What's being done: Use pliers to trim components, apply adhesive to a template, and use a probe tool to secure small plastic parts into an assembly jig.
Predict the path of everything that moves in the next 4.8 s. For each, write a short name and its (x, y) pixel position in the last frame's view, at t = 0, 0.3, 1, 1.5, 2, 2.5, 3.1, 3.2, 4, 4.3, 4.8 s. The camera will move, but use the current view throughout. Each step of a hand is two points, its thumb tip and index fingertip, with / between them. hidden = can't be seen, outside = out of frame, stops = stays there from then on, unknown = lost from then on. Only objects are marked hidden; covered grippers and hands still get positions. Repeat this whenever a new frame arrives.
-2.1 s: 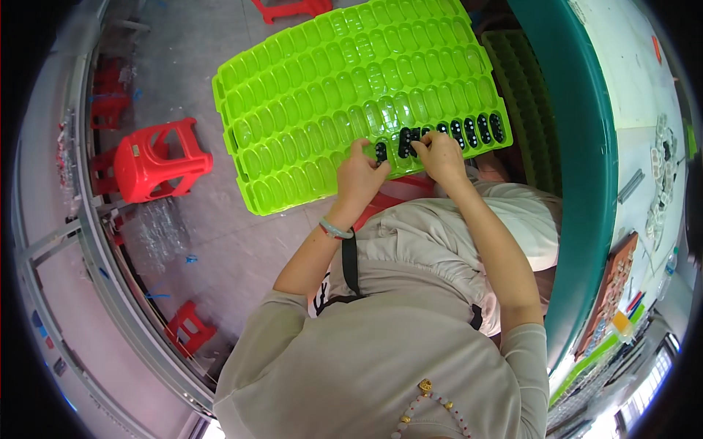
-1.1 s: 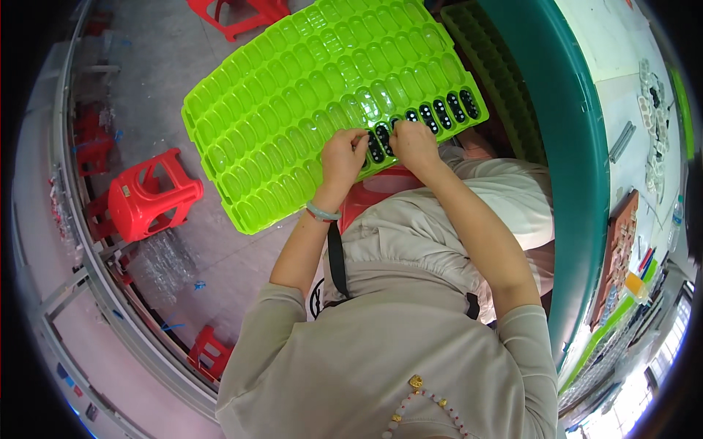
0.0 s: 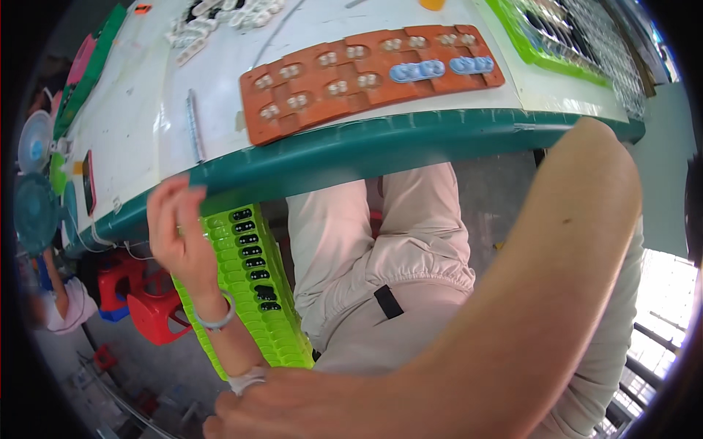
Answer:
black plastic shell: hidden hidden outside outside outside (254, 65) (257, 79) (258, 79) (225, 57) (219, 91) (279, 81)
black plastic shell: hidden hidden hidden outside outside outside (328, 1) (335, 6) (355, 22) (355, 14) (333, 59)
left hand: (200, 189)/(201, 186) (384, 42)/(371, 20) (209, 11)/(206, 12) (239, 11)/(235, 3) (244, 20)/(242, 9) (268, 93)/(274, 67) (270, 113)/(275, 64) (269, 114)/(274, 63) (216, 63)/(233, 62) (237, 92)/(233, 70) (280, 98)/(287, 68)
right hand: (369, 375)/(339, 350) (532, 296)/(507, 254) outside outside outside outside (368, 12)/outside (374, 25)/outside (378, 69)/(358, 21) (366, 60)/(353, 15) (359, 81)/(353, 54)

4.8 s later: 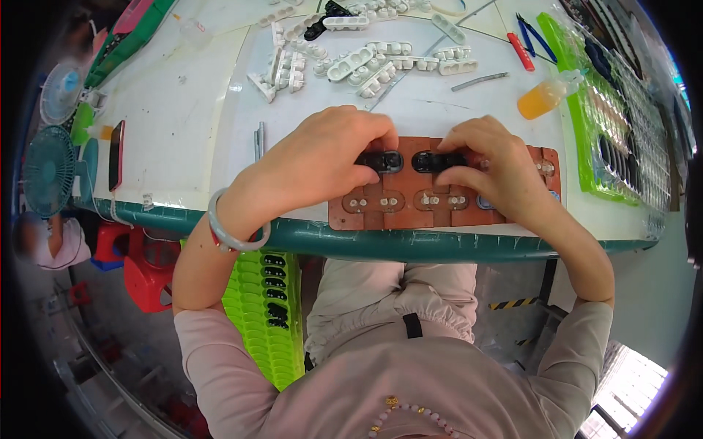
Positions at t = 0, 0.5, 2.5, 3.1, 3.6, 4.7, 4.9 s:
light blue plastic shell: (487, 202) (487, 202) (217, 285) (203, 229) hidden hidden hidden
light blue plastic shell: (555, 199) (542, 196) (207, 216) (203, 216) (203, 216) hidden hidden
left hand: (370, 172)/(386, 143) (378, 177)/(379, 147) (222, 291)/(213, 291) (206, 226)/(189, 236) (179, 239)/(168, 240) (272, 13)/(260, 3) outside
right hand: (447, 178)/(451, 150) (552, 202)/(552, 165) (212, 219)/(207, 208) (227, 254)/(227, 254) (226, 283)/(214, 300) (378, 18)/(384, 2) outside

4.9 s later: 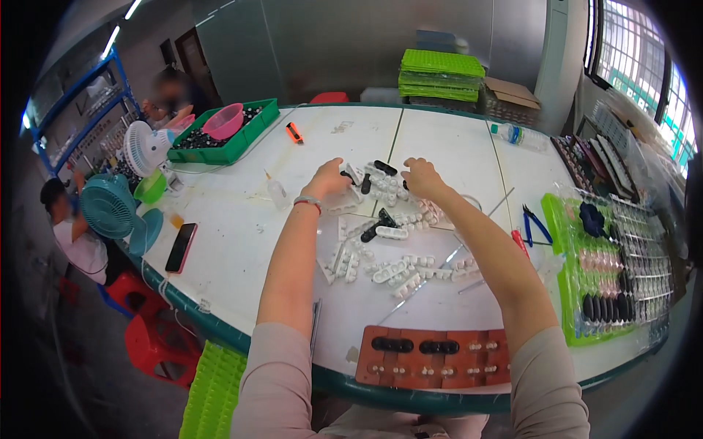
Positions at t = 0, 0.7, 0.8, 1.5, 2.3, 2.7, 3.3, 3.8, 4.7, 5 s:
black plastic shell: (384, 168) (384, 168) (384, 168) (439, 260) (521, 338) (519, 335) (522, 340) (525, 338) (517, 348) (521, 333)
black plastic shell: (406, 184) (444, 159) (445, 165) (484, 285) (547, 346) (546, 338) (561, 341) (545, 350) (544, 341) (550, 338)
black plastic shell: (347, 177) (368, 209) (374, 200) (406, 204) (444, 277) (468, 326) (459, 320) (464, 327) (471, 328) (446, 327)
black plastic shell: (366, 183) (366, 183) (366, 183) (390, 196) (427, 215) (481, 336) (475, 329) (481, 337) stops
left hand: (350, 180)/(341, 164) (374, 209)/(378, 188) (370, 204)/(375, 183) (409, 204)/(398, 196) (437, 232)/(429, 225) (474, 343)/(475, 330) (470, 340)/(472, 324) (471, 351)/(481, 329) (480, 346)/(480, 330) (474, 351)/(475, 333)
right hand: (403, 176)/(408, 170) (434, 172)/(443, 167) (437, 179)/(448, 172) (468, 266)/(456, 253) (525, 341)/(525, 325) (529, 337)/(527, 324) (536, 348)/(538, 337) (522, 355)/(537, 349) (533, 349)/(525, 338) (532, 343)/(530, 328)

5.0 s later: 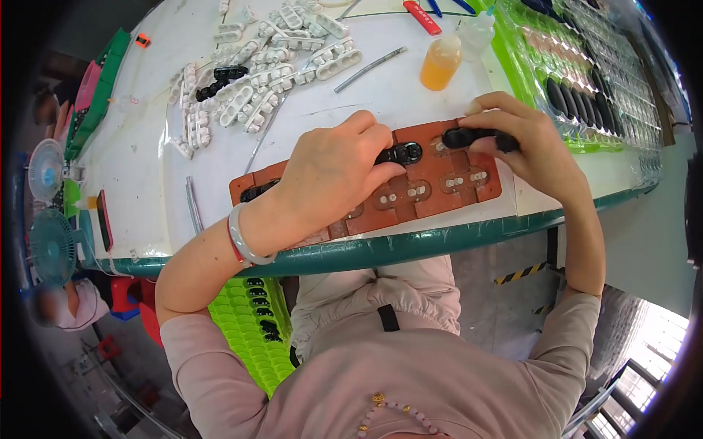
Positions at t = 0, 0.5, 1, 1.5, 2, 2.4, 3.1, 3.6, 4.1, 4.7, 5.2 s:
black plastic shell: (259, 192) (259, 192) (259, 192) (259, 192) (259, 192) (259, 192) (259, 192) (259, 192) (259, 192) (265, 195) (231, 192)
black plastic shell: (466, 137) (430, 142) stops
black plastic shell: (506, 142) (485, 156) (391, 191) (348, 202) (347, 206) (364, 204) (337, 217) (329, 214) stops
black plastic shell: (317, 152) (226, 178) (222, 216) (244, 240) (264, 229) (271, 232) stops
black plastic shell: (398, 155) (384, 160) hidden hidden hidden hidden hidden hidden hidden hidden hidden
left hand: (391, 174)/(381, 148) (237, 179)/(251, 126) (236, 235)/(240, 183) (260, 251)/(243, 207) (270, 237)/(262, 219) (278, 243)/(270, 220) (280, 244)/(270, 218) (269, 245)/(249, 226) (256, 238)/(232, 228) (271, 213)/(259, 189) (221, 209)/(230, 188)
right hand: (481, 150)/(468, 127) (477, 177)/(455, 133) (400, 206)/(382, 154) (372, 212)/(365, 179) (369, 215)/(360, 184) (402, 204)/(376, 189) (370, 224)/(323, 200) (354, 226)/(328, 196) (359, 230)/(344, 206) (363, 230)/(349, 216) (367, 227)/(362, 208)

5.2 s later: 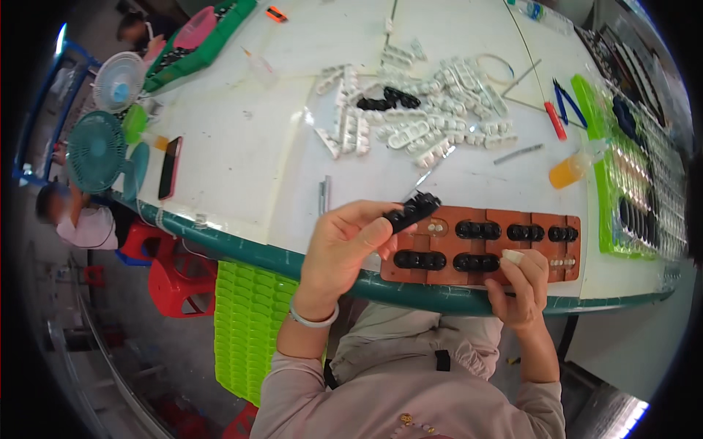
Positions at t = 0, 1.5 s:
black plastic shell: (410, 213) (477, 366)
left hand: (385, 223)/(396, 206) (459, 348)/(467, 359)
right hand: (486, 278)/(504, 262) (486, 369)/(488, 346)

